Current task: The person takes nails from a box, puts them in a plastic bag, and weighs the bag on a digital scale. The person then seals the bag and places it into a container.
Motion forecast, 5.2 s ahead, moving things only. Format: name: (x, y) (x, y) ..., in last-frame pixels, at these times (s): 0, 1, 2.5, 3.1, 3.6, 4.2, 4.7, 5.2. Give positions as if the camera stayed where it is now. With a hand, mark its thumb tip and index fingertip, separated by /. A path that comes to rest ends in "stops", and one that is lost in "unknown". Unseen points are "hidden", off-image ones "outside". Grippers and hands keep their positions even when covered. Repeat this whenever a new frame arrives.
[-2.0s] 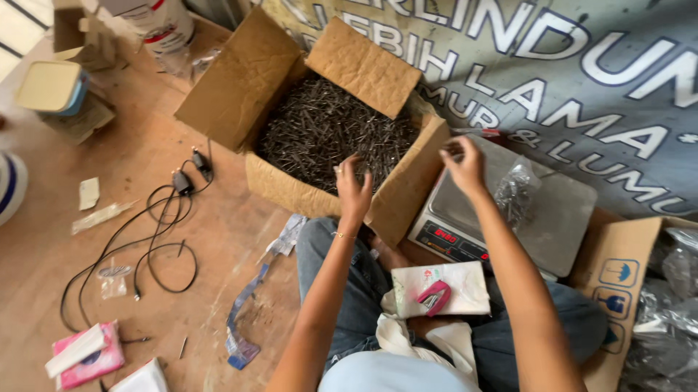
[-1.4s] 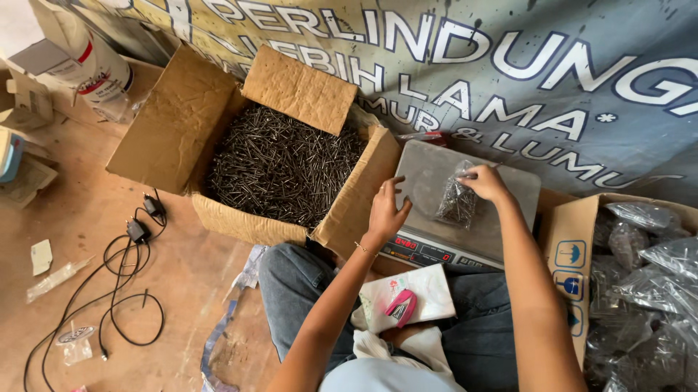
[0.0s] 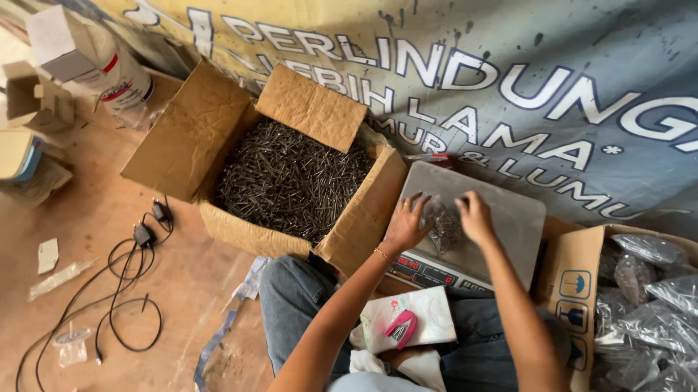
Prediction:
clear plastic bag of nails: (443, 224) (430, 227) (455, 253) (458, 254) (463, 251) (457, 251) (459, 247) (467, 247)
left hand: (438, 226)/(437, 195) (364, 228)/(353, 207) (447, 239)/(457, 244) (456, 243)/(456, 246) (458, 250)/(462, 238) (454, 242)/(447, 239) (457, 233)/(455, 228) (458, 241)/(464, 237)
right hand: (455, 200)/(460, 196) (416, 213)/(417, 201) (463, 252)/(460, 244) (474, 237)/(481, 234) (481, 235)/(487, 233) (487, 247)/(464, 241) (487, 255)/(488, 245) (492, 243)/(497, 243)

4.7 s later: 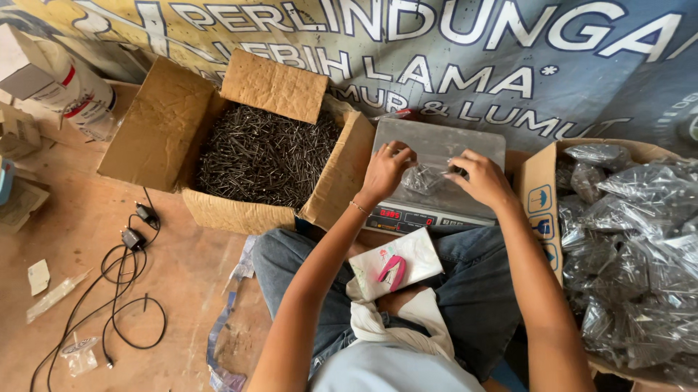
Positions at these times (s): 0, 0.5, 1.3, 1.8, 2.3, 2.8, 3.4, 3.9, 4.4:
left hand: (419, 166)/(417, 162) (422, 173)/(426, 168) (423, 170)/(424, 160) (424, 169)/(423, 158) (423, 155)/(417, 157) (423, 152)/(418, 152) (431, 156)/(429, 152) (431, 166)/(427, 161) (433, 158)/(432, 157)
right hand: (451, 183)/(451, 174) (454, 171)/(457, 169) (455, 170)/(458, 166) (455, 172)/(461, 172) (450, 163)/(451, 160) (449, 157)/(451, 159) (453, 163)/(454, 159) (452, 162)/(452, 165) (441, 179)/(449, 165)

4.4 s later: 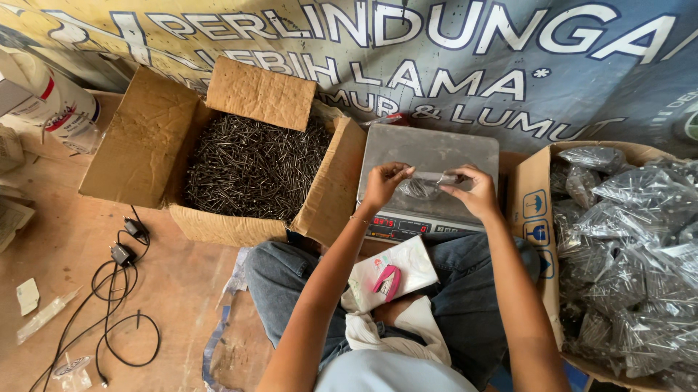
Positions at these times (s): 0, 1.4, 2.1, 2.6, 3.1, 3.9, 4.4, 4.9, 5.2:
right hand: (434, 189)/(442, 175) (433, 182)/(438, 177) (425, 182)/(428, 175) (443, 167)/(447, 166) (448, 167)/(447, 168) (438, 177)/(440, 169) (443, 180)/(443, 175) stops

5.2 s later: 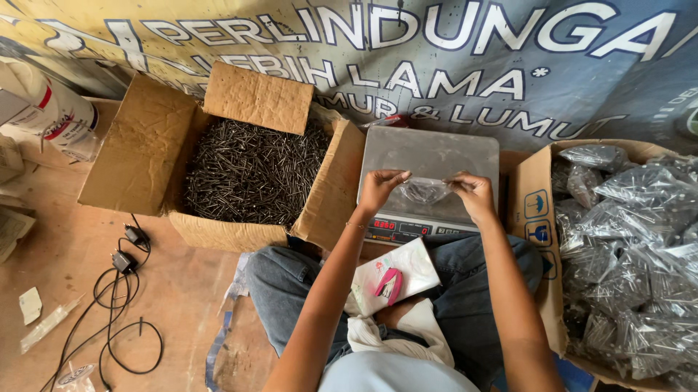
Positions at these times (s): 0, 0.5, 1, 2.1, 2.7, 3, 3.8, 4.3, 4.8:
pink stapler: (389, 285) (389, 285) (389, 285) (389, 285) (387, 291) (400, 257) (429, 183) (421, 176) (418, 177)
right hand: (439, 183)/(443, 183) (437, 184)/(441, 178) (440, 177)/(445, 170) (435, 177)/(440, 178) (383, 305)/(378, 287) (385, 258)/(389, 239) (417, 176)/(420, 170) (405, 164)/(419, 169) (400, 164)/(419, 162)

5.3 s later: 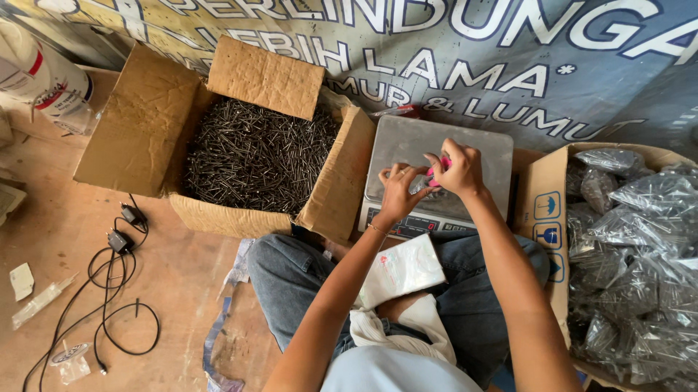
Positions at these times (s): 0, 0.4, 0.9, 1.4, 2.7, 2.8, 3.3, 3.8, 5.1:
clear plastic bag of nails: (424, 186) (428, 186) (444, 185) (441, 187) (450, 188) (451, 187) (453, 184) (451, 186) (446, 183)
pink stapler: (440, 171) (445, 175) (485, 164) (483, 183) (498, 174) (492, 170) (472, 174) (468, 178) (460, 173)
left hand: (443, 192)/(435, 172) (445, 194)/(435, 172) (437, 180)/(432, 175) (435, 175)/(433, 175) (459, 180)/(459, 178) (459, 179)/(460, 179) (458, 181)/(458, 180) (458, 177)/(457, 176) (466, 193)/(461, 171)
right hand: (420, 158)/(445, 163) (431, 173)/(451, 154) (469, 159)/(472, 148) (464, 182)/(464, 177) (483, 176)/(488, 163) (478, 171)/(485, 158) (462, 176)/(462, 168) (458, 176)/(459, 167) (468, 151)/(469, 161)

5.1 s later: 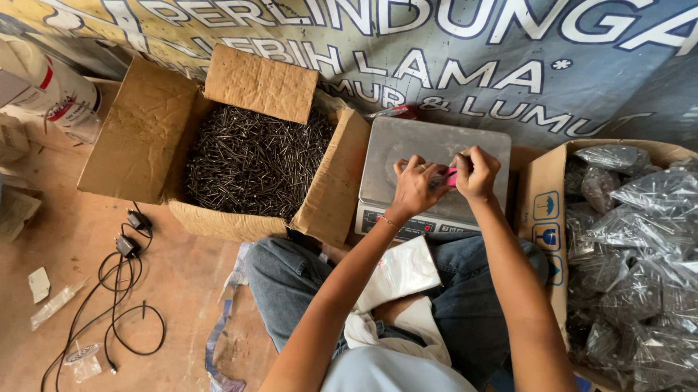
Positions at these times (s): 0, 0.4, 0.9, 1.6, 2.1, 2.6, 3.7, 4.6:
clear plastic bag of nails: (436, 185) (431, 188) (432, 189) (426, 186) (427, 168) (424, 169) (535, 227) outside
pink stapler: (450, 175) (464, 173) (409, 268) (396, 279) stops
left hand: (457, 195)/(451, 173) (445, 195)/(441, 174) (437, 179)/(435, 178) (434, 171)/(430, 169) (429, 187)/(417, 170) (424, 178)/(412, 176) (534, 238)/(517, 209) outside
right hand: (454, 154)/(458, 163) (450, 159)/(484, 133) (384, 264)/(389, 251) (443, 168)/(448, 165) (420, 193)/(440, 172) (444, 175)/(446, 179) (524, 231)/(537, 230) outside

